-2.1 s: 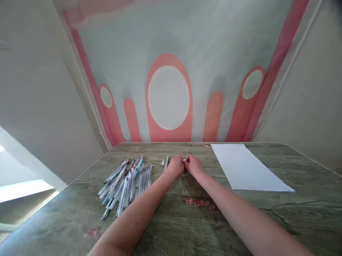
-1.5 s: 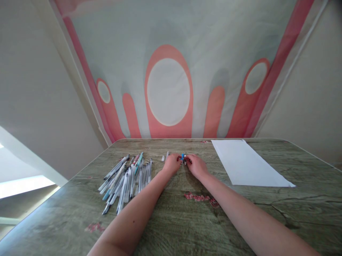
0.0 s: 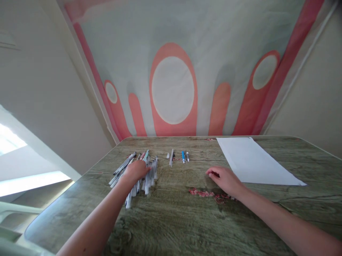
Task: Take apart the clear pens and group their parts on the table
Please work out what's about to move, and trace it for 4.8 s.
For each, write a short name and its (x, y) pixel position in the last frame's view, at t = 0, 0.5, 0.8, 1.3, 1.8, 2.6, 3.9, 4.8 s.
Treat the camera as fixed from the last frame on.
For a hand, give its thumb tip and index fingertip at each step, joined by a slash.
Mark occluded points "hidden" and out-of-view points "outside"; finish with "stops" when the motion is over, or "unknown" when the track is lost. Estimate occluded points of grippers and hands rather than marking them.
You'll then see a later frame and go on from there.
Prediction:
clear pen barrel: (156, 169) (157, 181) (188, 186) (187, 181) stops
black pen tip: hidden hidden (200, 166) (205, 177) stops
translucent pen end cap: (156, 176) (154, 193) (180, 200) (171, 184) (171, 181) (170, 179) stops
left hand: (150, 168)/(144, 171) (164, 164)/(161, 170) (199, 172)/(200, 178) (201, 181)/(201, 184) (202, 181)/(201, 182) (201, 181)/(202, 183) (200, 183)/(200, 179) (198, 181)/(199, 182)
right hand: (210, 174)/(206, 175) (213, 174)/(208, 174) (210, 173)/(206, 173) (207, 178)/(207, 182) (208, 177)/(212, 185) (209, 181)/(210, 186) stops

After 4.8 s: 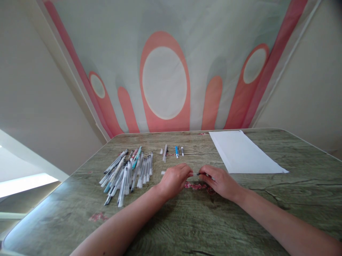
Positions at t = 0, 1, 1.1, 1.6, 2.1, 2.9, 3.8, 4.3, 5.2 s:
clear pen barrel: (180, 174) (181, 174) (181, 173) (181, 174) (182, 175) (179, 174) (176, 175) (176, 174) (188, 173)
black pen tip: (198, 174) (199, 175) (199, 174) (200, 173) (201, 173) (204, 166) (195, 149) stops
thin ink refill: hidden hidden hidden hidden hidden hidden hidden (195, 152) (224, 166)
translucent pen end cap: (163, 173) (164, 173) (164, 172) hidden hidden hidden (167, 188) (167, 187) (195, 190)
left hand: (191, 175)/(192, 176) (192, 177)/(193, 176) (192, 177)/(193, 176) (191, 176)/(191, 176) (190, 175)/(191, 178) (189, 172)/(190, 175) (185, 165)/(184, 167) (185, 166)/(183, 167) (185, 162)/(186, 164)
right hand: (201, 177)/(202, 179) (200, 174)/(202, 180) (200, 175)/(202, 179) (201, 175)/(202, 175) (202, 174)/(202, 174) (206, 169)/(205, 167) (198, 150)/(195, 151) (196, 153)/(194, 153) (218, 143)/(216, 147)

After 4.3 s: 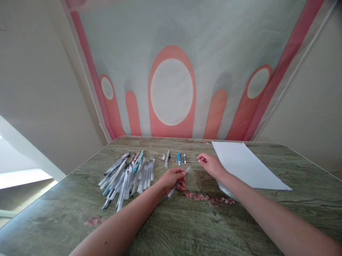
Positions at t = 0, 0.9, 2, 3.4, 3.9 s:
clear pen barrel: (179, 181) (194, 182) (184, 184) (182, 182) (196, 161)
thin ink refill: (198, 161) (229, 177) (222, 183) hidden hidden
translucent pen end cap: (169, 195) (200, 200) hidden (203, 176) (205, 173)
left hand: (189, 174)/(187, 175) (191, 170)/(191, 172) (194, 190)/(195, 190) (189, 168)/(188, 171) (198, 150)/(197, 152)
right hand: (199, 161)/(197, 161) (224, 153)/(221, 157) (199, 186)/(203, 190) (206, 177)/(203, 179) (209, 174)/(212, 179)

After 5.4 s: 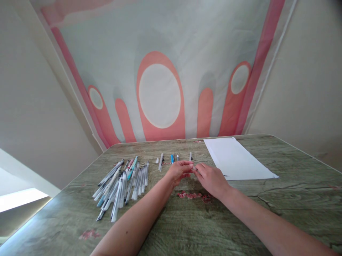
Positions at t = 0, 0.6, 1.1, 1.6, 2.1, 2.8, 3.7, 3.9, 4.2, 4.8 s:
thin ink refill: (216, 174) (204, 165) (194, 158) (190, 160) (187, 161) stops
translucent pen end cap: (193, 167) (184, 162) (180, 161) stops
left hand: (194, 165)/(193, 164) (185, 160)/(185, 160) (179, 158)/(180, 158) (177, 162)/(180, 160) (181, 163)/(186, 163) (186, 164)/(190, 161) (186, 164)/(188, 161) (186, 164)/(189, 161) (187, 165)/(189, 161) (178, 156)/(181, 155)
right hand: (195, 170)/(198, 172) (198, 161)/(204, 165) (197, 164)/(193, 162) (185, 163)/(183, 164) (200, 170)/(198, 169) (201, 167)/(197, 164) (192, 160)/(190, 157) (193, 160)/(192, 158) (192, 159)/(191, 158) (198, 161)/(194, 160)

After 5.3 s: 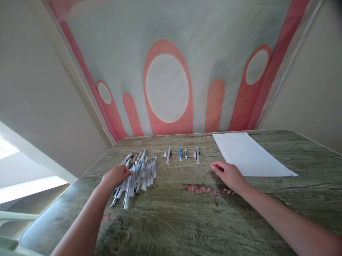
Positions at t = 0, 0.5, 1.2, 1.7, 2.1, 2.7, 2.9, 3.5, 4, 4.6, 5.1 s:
clear pen: (128, 191) (124, 188) (186, 173) (186, 174) (185, 175) (187, 173) (187, 173) (188, 173) (188, 173) (188, 173) (186, 175)
left hand: (132, 171)/(126, 174) (128, 169)/(127, 175) (200, 177)/(202, 176) (202, 181)/(201, 179) (201, 181)/(201, 180) (200, 179)/(198, 179) (201, 179)/(200, 174) (197, 177)/(198, 176) (198, 178)/(197, 177) (200, 175)/(200, 177) (200, 179)/(200, 180)
right hand: (214, 167)/(211, 169) (213, 169)/(210, 170) (206, 179)/(210, 188) (206, 177)/(211, 189) (206, 179)/(212, 188) (206, 179)/(213, 186) (207, 177)/(213, 186) (207, 177)/(211, 184) (207, 178)/(210, 183) (208, 172)/(211, 182) (207, 174)/(211, 186)

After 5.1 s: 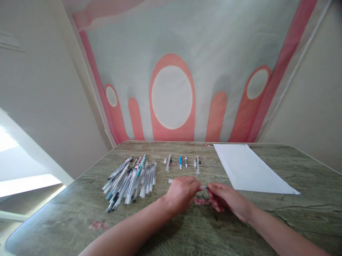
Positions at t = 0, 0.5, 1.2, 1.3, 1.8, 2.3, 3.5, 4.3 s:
clear pen: (188, 184) (189, 185) (190, 190) (190, 191) (202, 169) hidden hidden hidden
left hand: (201, 190)/(200, 191) (203, 191)/(201, 191) (202, 190)/(205, 198) (204, 193)/(207, 195) (205, 171)/(205, 160) (207, 160)/(206, 160) (203, 163)/(201, 157) (187, 163)/(186, 158)
right hand: (208, 185)/(211, 198) (209, 184)/(212, 197) (209, 189)/(213, 197) (209, 186)/(214, 196) (212, 182)/(214, 189) (210, 185)/(214, 193) (210, 186)/(213, 193) (209, 186)/(212, 193)

